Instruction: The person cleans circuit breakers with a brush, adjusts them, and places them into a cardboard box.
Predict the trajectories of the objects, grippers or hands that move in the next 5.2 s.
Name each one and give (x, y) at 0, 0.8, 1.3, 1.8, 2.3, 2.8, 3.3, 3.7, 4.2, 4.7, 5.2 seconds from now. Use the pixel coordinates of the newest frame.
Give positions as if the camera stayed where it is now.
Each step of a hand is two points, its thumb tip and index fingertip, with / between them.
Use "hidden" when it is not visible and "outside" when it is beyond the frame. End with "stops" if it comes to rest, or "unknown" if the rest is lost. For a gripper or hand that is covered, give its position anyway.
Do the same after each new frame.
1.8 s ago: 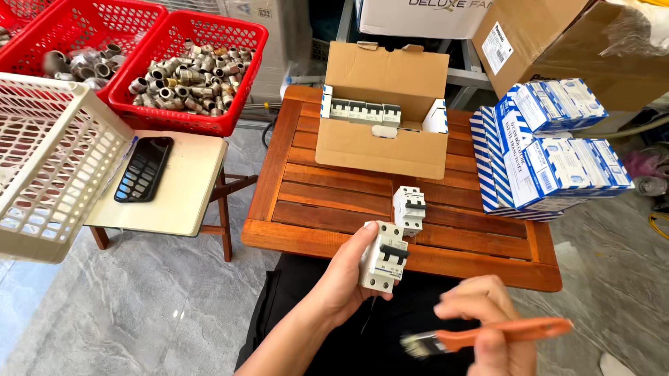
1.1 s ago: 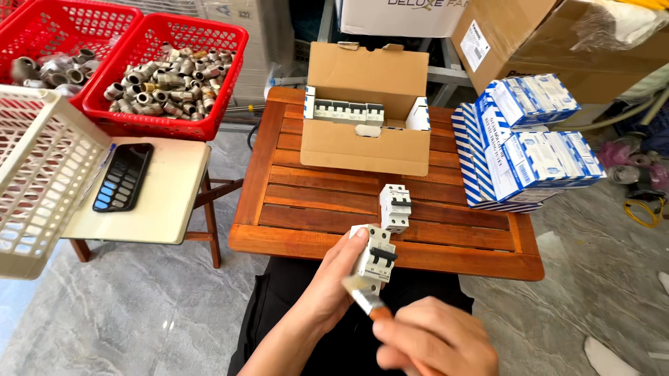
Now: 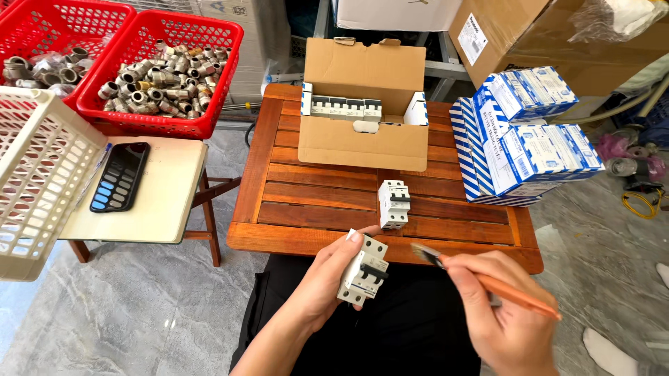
white circuit breaker with black switch: (363, 269) (366, 260) (368, 257) (369, 262) (365, 261) (366, 263) (371, 265) (372, 272) (384, 277) (390, 271) (363, 255)
paintbrush with orange handle: (484, 281) (473, 327) (407, 338) (431, 311) (449, 295) (432, 310) (417, 309) (411, 308) (427, 323) (436, 336) (487, 315)
left hand: (360, 232)/(386, 229) (359, 237)/(380, 249) (362, 235)/(376, 244) (361, 237)/(375, 244) (361, 232)/(379, 228) (357, 229)/(380, 227) (363, 234)/(383, 228) (366, 238)/(387, 234) (373, 238)/(397, 237) (380, 238)/(397, 254) (358, 230)/(369, 228)
right hand: (457, 266)/(448, 264) (431, 335)/(418, 313) (377, 328)/(376, 321) (437, 302)/(416, 288) (443, 307)/(444, 303) (420, 299)/(417, 306) (375, 296)/(392, 257) (374, 295)/(382, 269) (381, 293)/(393, 279) (391, 289)/(400, 276) (462, 302)/(448, 293)

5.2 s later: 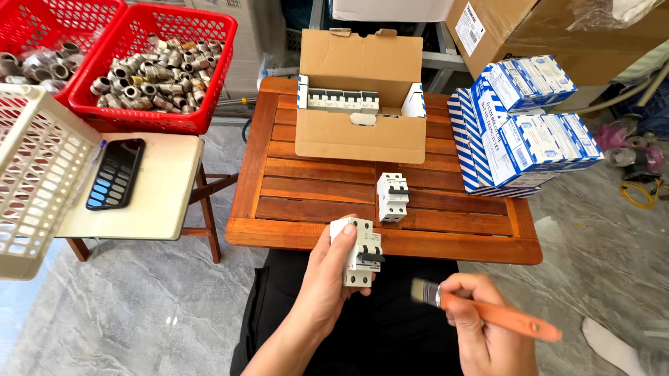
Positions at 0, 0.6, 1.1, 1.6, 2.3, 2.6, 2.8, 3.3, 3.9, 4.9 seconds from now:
white circuit breaker with black switch: (359, 253) (357, 252) (357, 253) (361, 253) (353, 252) (361, 254) (349, 252) (343, 251) (347, 251) (351, 253)
paintbrush with orange handle: (483, 310) (453, 296) (460, 302) (460, 305) (411, 322) (400, 329) (422, 325) (449, 324) (428, 327) (478, 301)
left hand: (353, 227)/(365, 225) (346, 228)/(356, 209) (348, 227)/(357, 210) (353, 229)/(359, 210) (341, 227)/(354, 210) (348, 229)/(359, 211) (336, 224)/(351, 207) (334, 224)/(349, 208) (339, 226)/(353, 216) (345, 227)/(359, 210)
right hand: (457, 298)/(444, 289) (420, 278)/(417, 274) (418, 286)/(427, 279) (427, 289)/(413, 286) (398, 313)/(386, 322) (382, 328)/(376, 321) (414, 313)/(396, 316) (428, 302)/(413, 292) (394, 318)/(396, 307) (441, 284)/(440, 279)

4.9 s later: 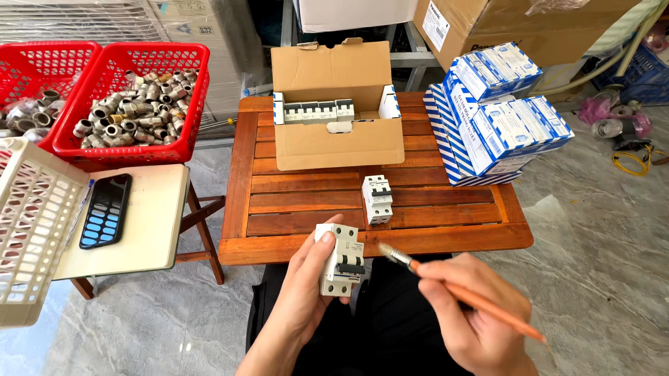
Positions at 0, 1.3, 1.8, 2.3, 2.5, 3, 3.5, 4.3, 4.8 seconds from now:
white circuit breaker with black switch: (341, 260) (353, 277) (357, 286) (352, 292) (352, 293) (355, 294) (353, 289) (355, 277) (344, 252)
paintbrush with orange handle: (460, 292) (437, 272) (443, 286) (451, 281) (451, 293) (412, 363) (445, 315) (437, 298) (390, 338)
left hand: (330, 236)/(345, 217) (342, 244)/(366, 228) (350, 250)/(375, 239) (354, 257)/(383, 258) (354, 259)/(383, 256) (358, 261)/(383, 261) (356, 258)/(375, 268) (354, 248)/(365, 260) (330, 233)/(344, 231)
right hand: (424, 280)/(423, 275) (404, 269)/(398, 268) (404, 275)/(399, 270) (410, 275)/(402, 277) (413, 288)/(408, 291) (376, 350)/(372, 347) (405, 304)/(401, 307) (402, 292)/(396, 292) (366, 331)/(361, 320)

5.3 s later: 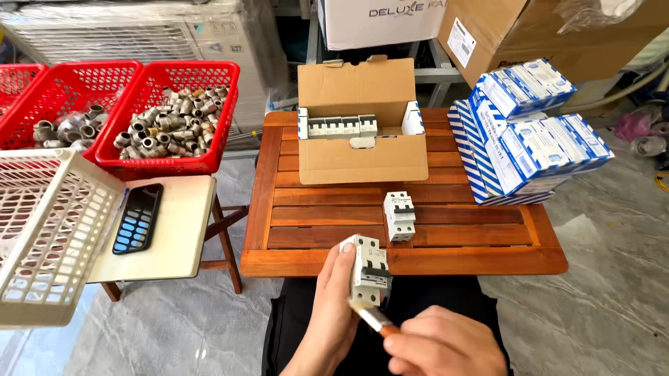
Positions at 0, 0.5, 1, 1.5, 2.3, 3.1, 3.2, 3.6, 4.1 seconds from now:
white circuit breaker with black switch: (367, 270) (366, 270) (372, 277) (377, 287) (388, 305) (377, 308) (374, 307) (379, 329) (391, 290)
paintbrush with orange handle: (413, 350) (428, 341) (482, 320) (473, 351) (492, 332) (478, 348) (488, 332) (462, 300) (456, 281)
left hand: (348, 246)/(368, 245) (350, 246)/(367, 248) (359, 251)/(371, 238) (370, 260)/(383, 241) (391, 277)/(405, 254) (386, 342)/(395, 264) (386, 352)/(394, 263) outside/(372, 304) (375, 301)/(368, 253)
right hand: (384, 354)/(386, 337) (404, 332)/(401, 313) (454, 319)/(447, 306) (442, 343)/(431, 329) (455, 324)/(444, 316) (429, 331)/(423, 328) (439, 319)/(429, 320) (426, 323)/(419, 284) (399, 304)/(449, 309)

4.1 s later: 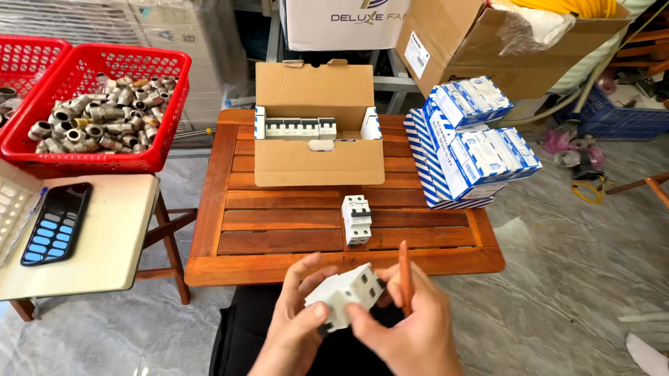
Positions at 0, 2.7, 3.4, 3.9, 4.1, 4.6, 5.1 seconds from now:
white circuit breaker with black switch: (344, 297) (329, 309) (325, 308) (326, 309) (323, 305) stops
paintbrush with orange handle: (406, 285) hidden (402, 359) (424, 322) (383, 348) (408, 316) (395, 341)
left hand: (327, 309)/(322, 259) (323, 286)/(321, 299) (319, 283)/(324, 294) (318, 287)/(316, 302) (316, 284)/(314, 295) stops

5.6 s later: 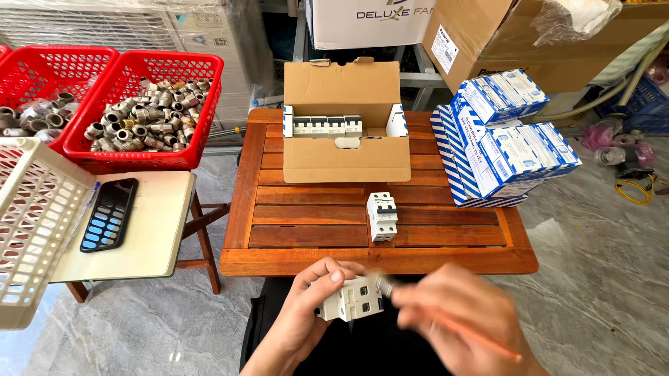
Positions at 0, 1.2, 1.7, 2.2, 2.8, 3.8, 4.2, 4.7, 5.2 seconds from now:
white circuit breaker with black switch: (351, 299) (367, 298) (353, 290) (355, 295) (347, 296) (348, 307) (343, 305) (356, 304) (356, 299)
paintbrush with orange handle: (444, 319) hidden (490, 298) (454, 311) (444, 339) (402, 369) (437, 353) (452, 318) (420, 359)
left hand: (343, 273)/(346, 285) (348, 275)/(368, 261) (316, 269)/(353, 269) (325, 276)/(356, 275) (316, 278)/(347, 276) (321, 279)/(352, 289) (315, 275)/(347, 285) (334, 278)/(359, 284) (337, 277)/(357, 278)
right hand: (399, 318)/(396, 299) (361, 313)/(371, 283) (451, 293)/(441, 279) (412, 294)/(403, 284) (406, 320)/(396, 309) (388, 371)/(377, 356) (401, 359)/(396, 335) (413, 309)/(405, 299) (383, 331)/(376, 322)

